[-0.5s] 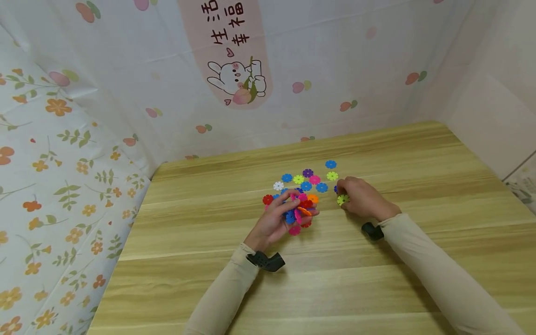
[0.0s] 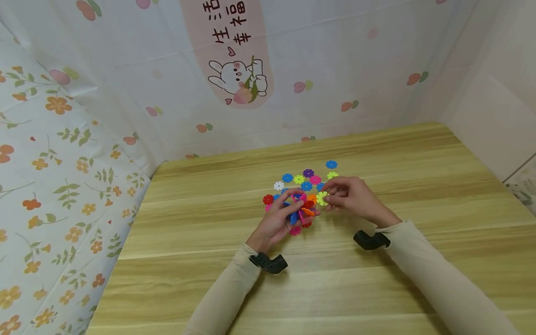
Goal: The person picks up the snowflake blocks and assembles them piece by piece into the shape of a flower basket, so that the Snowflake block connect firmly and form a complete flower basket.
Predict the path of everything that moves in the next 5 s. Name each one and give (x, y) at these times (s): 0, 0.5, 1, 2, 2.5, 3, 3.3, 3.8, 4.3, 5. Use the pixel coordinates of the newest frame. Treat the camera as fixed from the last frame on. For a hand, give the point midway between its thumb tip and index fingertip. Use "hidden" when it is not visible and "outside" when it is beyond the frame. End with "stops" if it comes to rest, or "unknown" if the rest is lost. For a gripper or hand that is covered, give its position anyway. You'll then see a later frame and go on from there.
yellow snowflake block: (322, 198) (319, 200) (318, 204) (314, 220) (310, 211) (312, 213) (314, 215) (315, 215) (318, 218) (312, 210)
yellow snowflake block: (332, 175) (332, 175) (332, 175) (333, 175) (324, 186) (315, 198) (313, 200) (314, 199) (314, 202) (316, 195)
left hand: (306, 197) (309, 198) (311, 200) (306, 211) (304, 203) (307, 203) (307, 205) (309, 204) (311, 205) (306, 199)
right hand: (326, 197) (320, 199) (319, 201) (336, 177) (327, 187) (318, 196) (316, 199) (316, 199) (315, 201) (318, 194)

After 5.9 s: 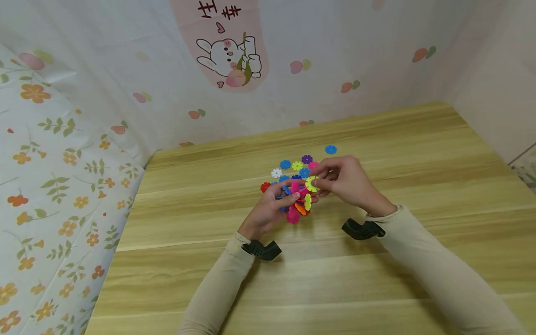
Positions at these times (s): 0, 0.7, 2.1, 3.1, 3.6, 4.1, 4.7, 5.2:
multicolored snowflake block assembly: (298, 197) (298, 197) (294, 202) (307, 197) stops
yellow snowflake block: (308, 202) (312, 199) (308, 205) (322, 200) (323, 203) (323, 203) (318, 204) (326, 206)
yellow snowflake block: (312, 183) (310, 184) (352, 152) (324, 178) (325, 180) (324, 183) (333, 181) (326, 185)
pink snowflake block: hidden hidden (341, 162) (316, 186) (316, 188) (316, 190) (325, 190) (318, 192)
left hand: (305, 188) (304, 186) (299, 193) (312, 186) (313, 188) (314, 188) (311, 189) (316, 190)
right hand: (315, 181) (313, 182) (340, 166) (322, 188) (324, 191) (323, 192) stops

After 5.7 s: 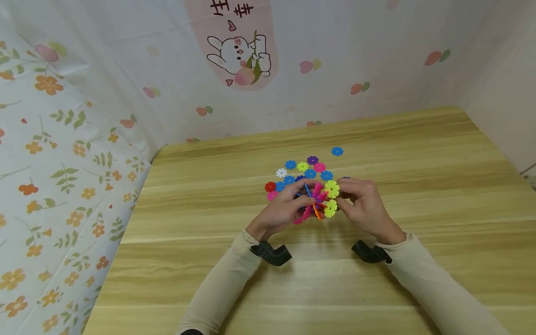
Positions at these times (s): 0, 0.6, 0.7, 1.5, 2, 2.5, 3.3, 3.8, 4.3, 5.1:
yellow snowflake block: (330, 208) (330, 205) (322, 202) (305, 183) (297, 183) (297, 183) (300, 185) (295, 190) (291, 191) (289, 192)
yellow snowflake block: (332, 189) (327, 189) (318, 186) (320, 185) (312, 179) (312, 180) (316, 182) (306, 184) (300, 185) (297, 186)
light blue snowflake block: (327, 175) (327, 175) (327, 175) (330, 180) (330, 182) (327, 185) (327, 188) (320, 185) (313, 182) (311, 183)
dark blue snowflake block: hidden hidden hidden hidden hidden hidden hidden hidden (346, 183) (326, 186)
left hand: (323, 193) (318, 191) (311, 191) (316, 186) (312, 184) (316, 186) (320, 188) (317, 187) stops
right hand: (334, 199) (333, 194) (336, 187) (333, 180) (334, 181) (331, 180) (328, 184) (333, 176) (349, 184) (330, 184)

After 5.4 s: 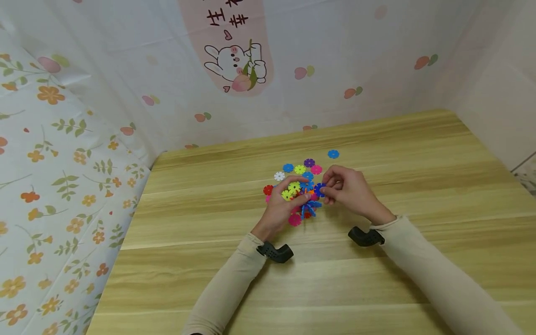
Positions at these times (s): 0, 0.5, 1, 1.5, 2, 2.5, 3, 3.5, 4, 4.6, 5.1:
multicolored snowflake block assembly: (304, 198) (304, 199) (305, 202) (304, 204) (303, 204) (300, 201) (299, 198) (299, 203) (299, 204) (301, 200) (290, 194)
yellow snowflake block: (294, 188) (294, 189) (294, 194) (290, 197) (289, 196) (286, 195) (284, 193) (284, 198) (285, 198) (285, 195) hidden
light blue snowflake block: (307, 185) (307, 186) (305, 188) (300, 191) (300, 192) (295, 188) (292, 186) (292, 191) (292, 192) (292, 189) (276, 186)
dark blue snowflake block: (320, 190) (318, 193) (317, 192) (315, 193) (313, 193) (309, 189) (305, 185) (304, 190) (305, 191) (304, 187) (287, 179)
orange snowflake block: hidden hidden hidden hidden hidden (322, 189) (317, 189) (314, 194) (315, 195) (314, 191) (299, 180)
left hand: (311, 188) (312, 189) (315, 191) (310, 193) (310, 192) (308, 189) (305, 187) (308, 193) (310, 194) (310, 189) (295, 181)
right hand: (325, 188) (323, 191) (321, 189) (323, 183) (321, 194) (326, 187) (322, 187) (317, 194) (318, 196) (318, 192) (318, 201)

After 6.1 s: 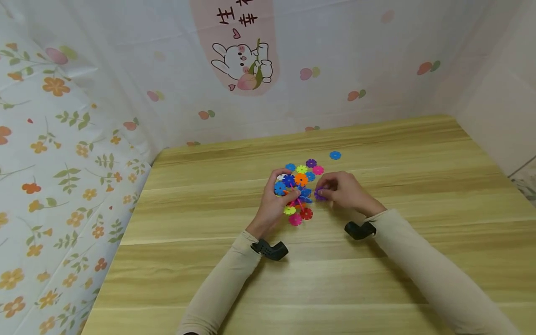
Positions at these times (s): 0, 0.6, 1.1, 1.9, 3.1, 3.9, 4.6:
multicolored snowflake block assembly: (292, 194) (295, 194) (297, 195) (299, 195) (290, 188) (297, 192) (285, 182)
dark blue snowflake block: (289, 181) (291, 180) (295, 182) (286, 188) (277, 183) hidden hidden
orange snowflake block: (301, 180) (304, 180) (306, 182) (294, 182) (284, 175) (290, 180) (273, 172)
purple snowflake block: (320, 194) (317, 187) (316, 190) (306, 180) (296, 171) (303, 178) (284, 167)
red snowflake block: (307, 213) (307, 213) (307, 213) (307, 213) (313, 212) (314, 185) (294, 169)
left hand: (299, 181) (304, 182) (306, 183) (304, 184) (296, 176) (304, 181) (287, 173)
right hand: (321, 194) (319, 186) (316, 182) (315, 181) (315, 213) (316, 183) (306, 202)

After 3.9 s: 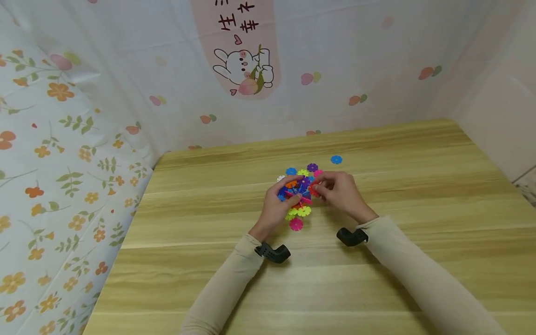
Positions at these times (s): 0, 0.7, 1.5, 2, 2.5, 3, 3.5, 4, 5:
multicolored snowflake block assembly: (297, 196) (285, 186) (284, 186) (290, 188) (293, 189) (293, 189) (302, 183) (286, 184) (285, 200)
orange snowflake block: (291, 184) (273, 177) (269, 177) (274, 178) (277, 178) (278, 177) (289, 173) hidden hidden
purple snowflake block: (303, 182) (284, 171) (279, 171) (286, 172) (288, 173) (290, 173) (301, 168) (277, 190) (273, 209)
red snowflake block: (315, 190) (294, 174) (290, 172) (297, 173) (300, 175) (300, 175) (312, 170) (288, 187) (284, 215)
pink snowflake block: (296, 224) (296, 224) (304, 211) (307, 182) (307, 184) (307, 185) (317, 176) (297, 180) (296, 210)
left hand: (305, 186) (288, 177) (288, 182) (293, 183) (297, 185) (298, 183) (288, 176) (280, 169) (291, 183)
right hand: (317, 187) (307, 206) (308, 209) (311, 179) (311, 180) (309, 179) (322, 172) (303, 189) (310, 200)

